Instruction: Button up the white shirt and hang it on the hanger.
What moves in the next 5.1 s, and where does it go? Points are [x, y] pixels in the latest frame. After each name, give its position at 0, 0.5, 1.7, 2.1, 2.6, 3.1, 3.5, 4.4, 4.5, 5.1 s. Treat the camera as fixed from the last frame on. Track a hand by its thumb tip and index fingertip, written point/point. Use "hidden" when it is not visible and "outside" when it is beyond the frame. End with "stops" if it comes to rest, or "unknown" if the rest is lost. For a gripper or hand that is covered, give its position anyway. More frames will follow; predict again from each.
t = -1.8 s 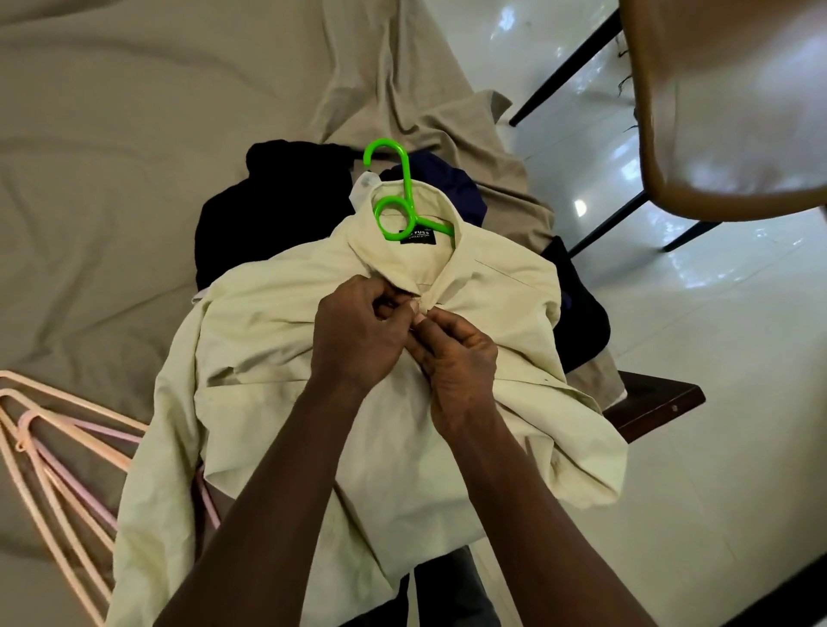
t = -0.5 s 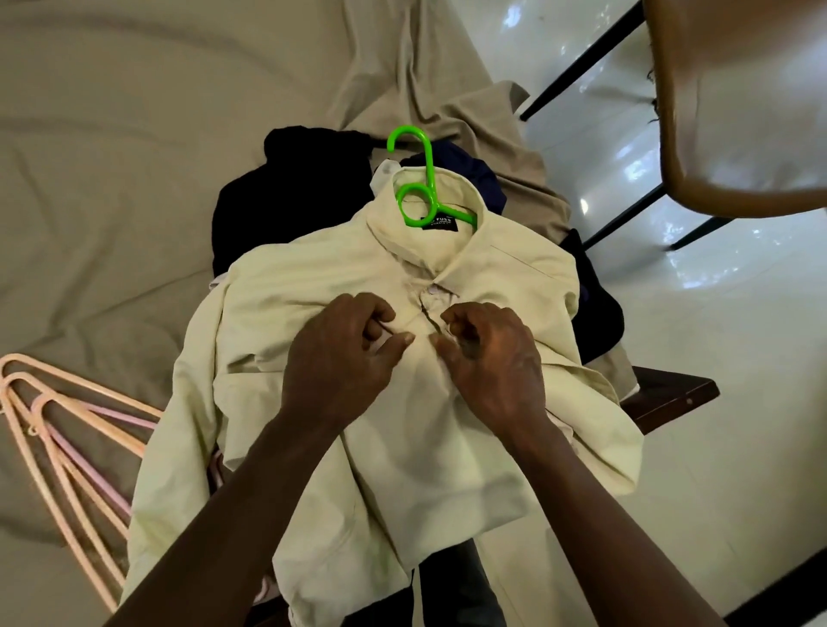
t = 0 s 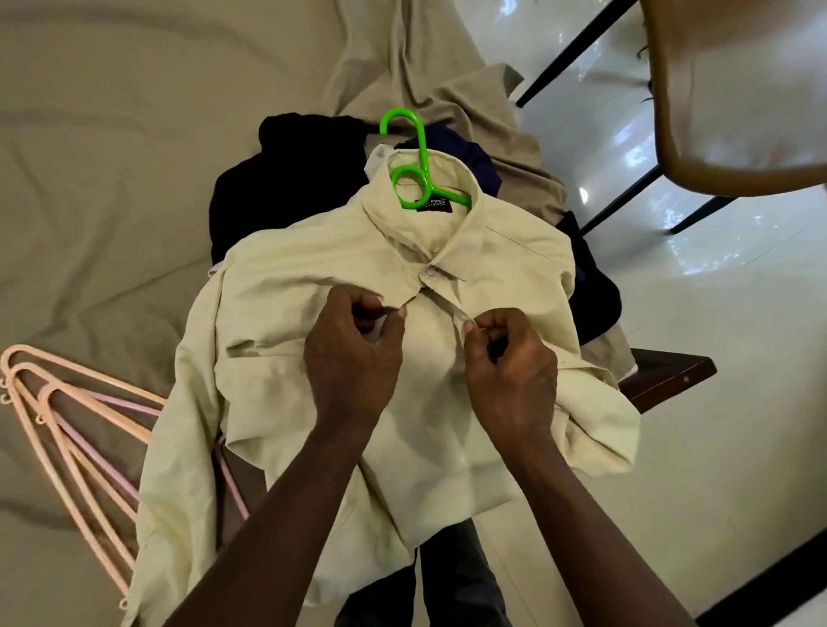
cream-white button-up shirt: [416, 375] [414, 378] [417, 399] [413, 395] [411, 394] [407, 360] [418, 358] [403, 358] stops
green plastic hanger: [420, 181] [420, 181] [420, 181] [420, 181] [420, 181] [423, 155] [423, 180] stops
left hand: [398, 310]/[377, 305] [404, 322]/[406, 311] [414, 345]/[415, 325] [420, 345]/[421, 344] [413, 333]/[399, 323] [438, 199]/[420, 196] [424, 285]/[407, 219] [410, 388]/[402, 386] [412, 386]/[405, 388] [415, 388]/[410, 386]
right hand: [472, 324]/[477, 329] [436, 348]/[444, 331] [425, 355]/[427, 346] [424, 354]/[426, 348] [427, 346]/[427, 346] [463, 319]/[455, 315] [453, 336]/[458, 328] [434, 396]/[434, 400] stops

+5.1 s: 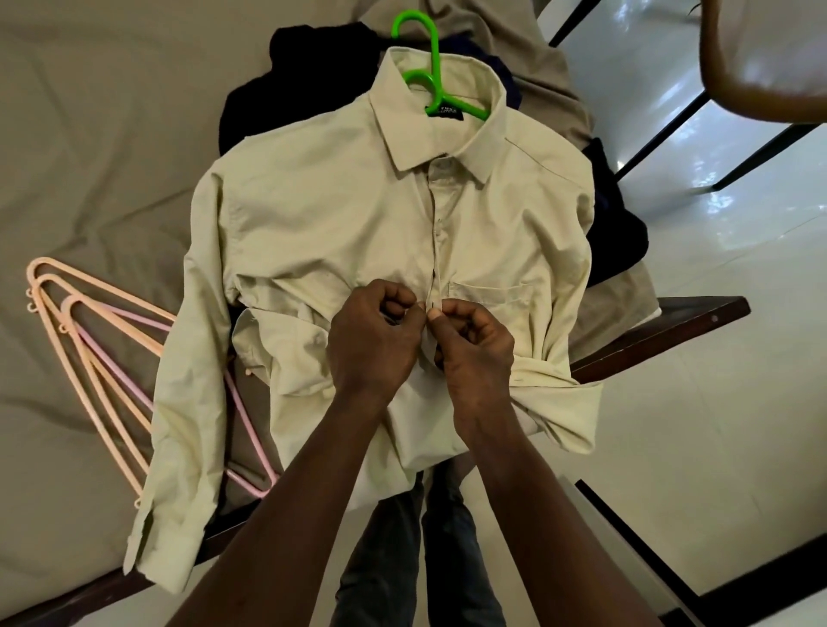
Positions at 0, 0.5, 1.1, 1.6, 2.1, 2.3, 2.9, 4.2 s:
cream-white button-up shirt: [407, 269] [407, 277] [406, 281] [397, 278] [387, 281] [387, 285] [391, 277] [403, 221]
green plastic hanger: [434, 84] [434, 84] [434, 84] [434, 84] [434, 84] [434, 80] [433, 33] [409, 9]
left hand: [418, 303]/[412, 300] [421, 305]/[425, 307] [425, 303]/[426, 308] [407, 306]/[414, 311] [415, 351]/[399, 349] [402, 355]/[391, 353] [387, 342]/[371, 336] [414, 240]/[414, 248]
right hand: [434, 313]/[437, 309] [434, 315]/[437, 309] [421, 321]/[426, 314] [431, 305]/[426, 312] [428, 204]/[476, 133] [402, 170]/[438, 129] [405, 141]/[426, 101] [430, 253]/[431, 247]

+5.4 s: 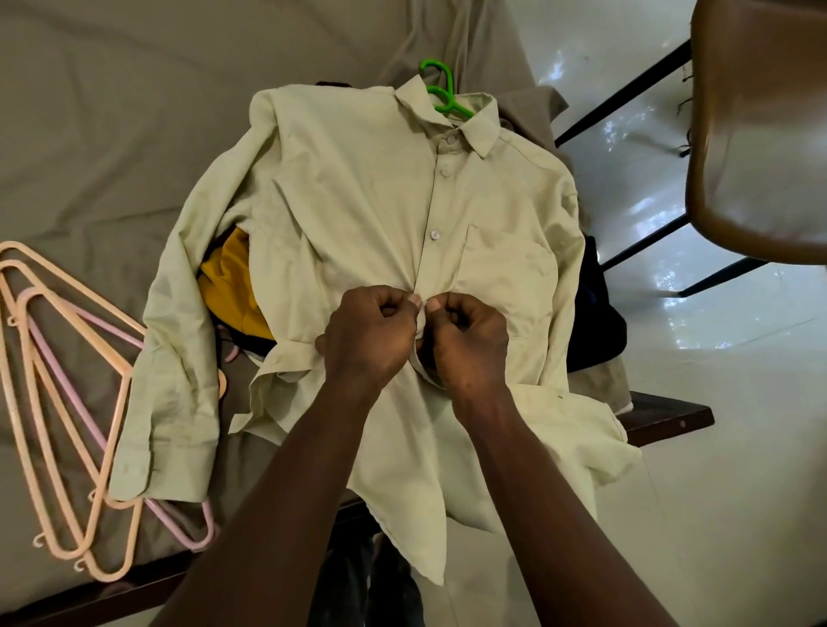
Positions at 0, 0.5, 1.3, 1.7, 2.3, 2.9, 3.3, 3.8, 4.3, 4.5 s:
cream-white button-up shirt: [413, 284] [414, 292] [414, 330] [414, 328] [414, 318] [415, 312] [415, 312] [410, 330] [410, 351] [410, 350]
left hand: [415, 288]/[421, 308] [393, 360]/[382, 358] [413, 394]/[404, 385] [421, 399]/[422, 389] [416, 390]/[420, 395] [402, 380]/[407, 387] [400, 461]/[398, 440] [353, 495]/[359, 476] [376, 499]/[382, 496] [390, 509]/[390, 510]
right hand: [433, 301]/[426, 306] [434, 381]/[447, 367] [430, 425]/[430, 406] [429, 427]/[430, 397] [423, 399]/[426, 390] [425, 387]/[420, 392] [398, 480]/[420, 446] [421, 510]/[415, 506] [391, 517]/[391, 514] [385, 534]/[403, 527]

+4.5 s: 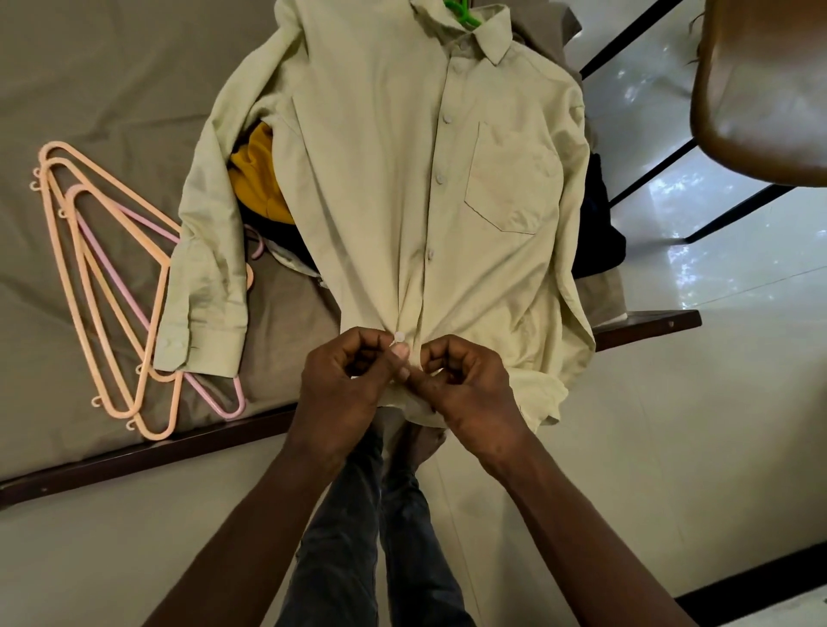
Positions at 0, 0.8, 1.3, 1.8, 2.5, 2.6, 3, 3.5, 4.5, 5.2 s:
cream-white button-up shirt: [423, 207] [428, 206] [436, 205] [440, 208] [447, 210] [446, 214] [440, 217] [447, 233] [442, 260] [446, 262]
left hand: [402, 344]/[403, 346] [416, 336]/[417, 339] [424, 329]/[419, 339] [444, 331]/[439, 339] [423, 340]/[429, 344] [420, 343]/[425, 351] [412, 341]/[426, 356] [410, 400]/[415, 402] [432, 449]/[421, 450] [427, 443]/[428, 442]
right hand: [398, 366]/[413, 365] [430, 346]/[434, 346] [440, 353]/[441, 347] [445, 349]/[437, 348] [445, 352]/[438, 354] [442, 355]/[436, 359] [417, 391]/[430, 376] [497, 416]/[504, 398] [446, 447]/[446, 436] [447, 454]/[442, 441]

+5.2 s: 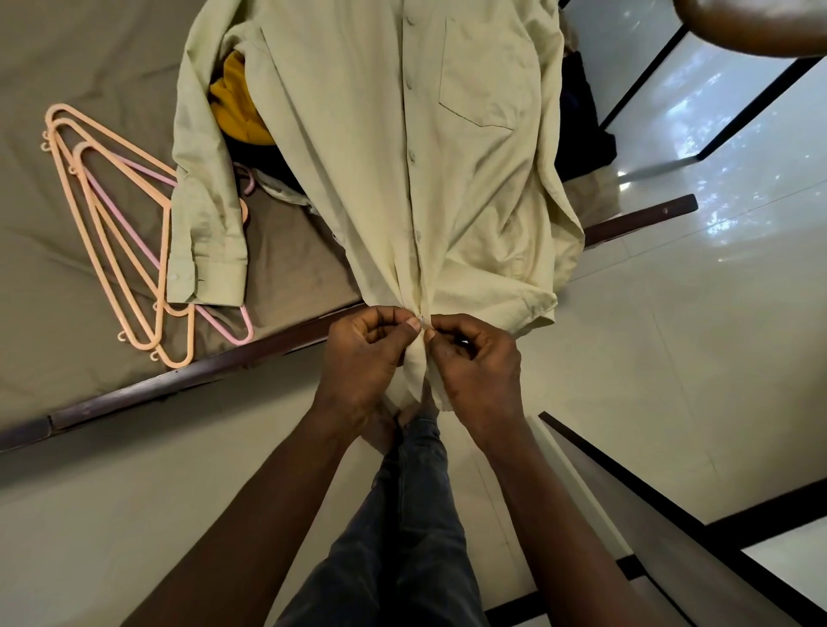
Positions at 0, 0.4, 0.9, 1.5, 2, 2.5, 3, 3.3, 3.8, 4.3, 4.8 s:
cream-white button-up shirt: [407, 129] [409, 124] [399, 125] [394, 86] [428, 105] [437, 34] hidden hidden hidden hidden hidden
left hand: [414, 324]/[416, 325] [421, 306]/[426, 314] [415, 318]/[407, 314] [383, 130]/[367, 111] [398, 42]/[362, 13] [402, 20]/outside unknown
right hand: [432, 330]/[427, 320] [429, 319]/[434, 325] [431, 321]/[421, 324] [476, 142]/[466, 142] outside outside unknown

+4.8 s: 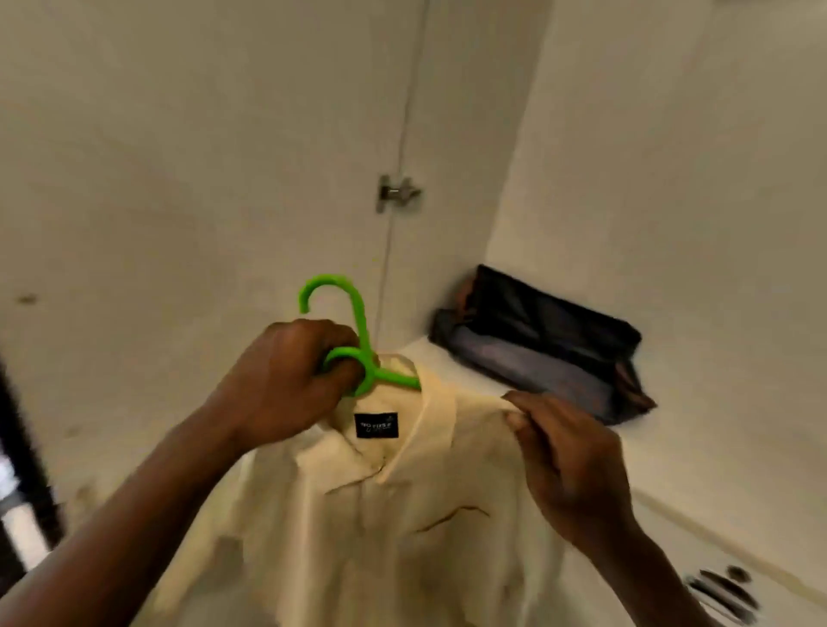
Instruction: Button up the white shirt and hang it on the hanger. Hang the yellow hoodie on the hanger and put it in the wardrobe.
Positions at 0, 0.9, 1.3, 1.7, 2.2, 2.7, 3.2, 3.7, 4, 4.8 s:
cream-white button-up shirt: [388, 530] outside outside outside outside outside hidden hidden hidden hidden
green plastic hanger: [362, 357] outside outside outside outside hidden hidden hidden hidden hidden
left hand: [358, 368]/[370, 365] outside outside outside outside outside unknown

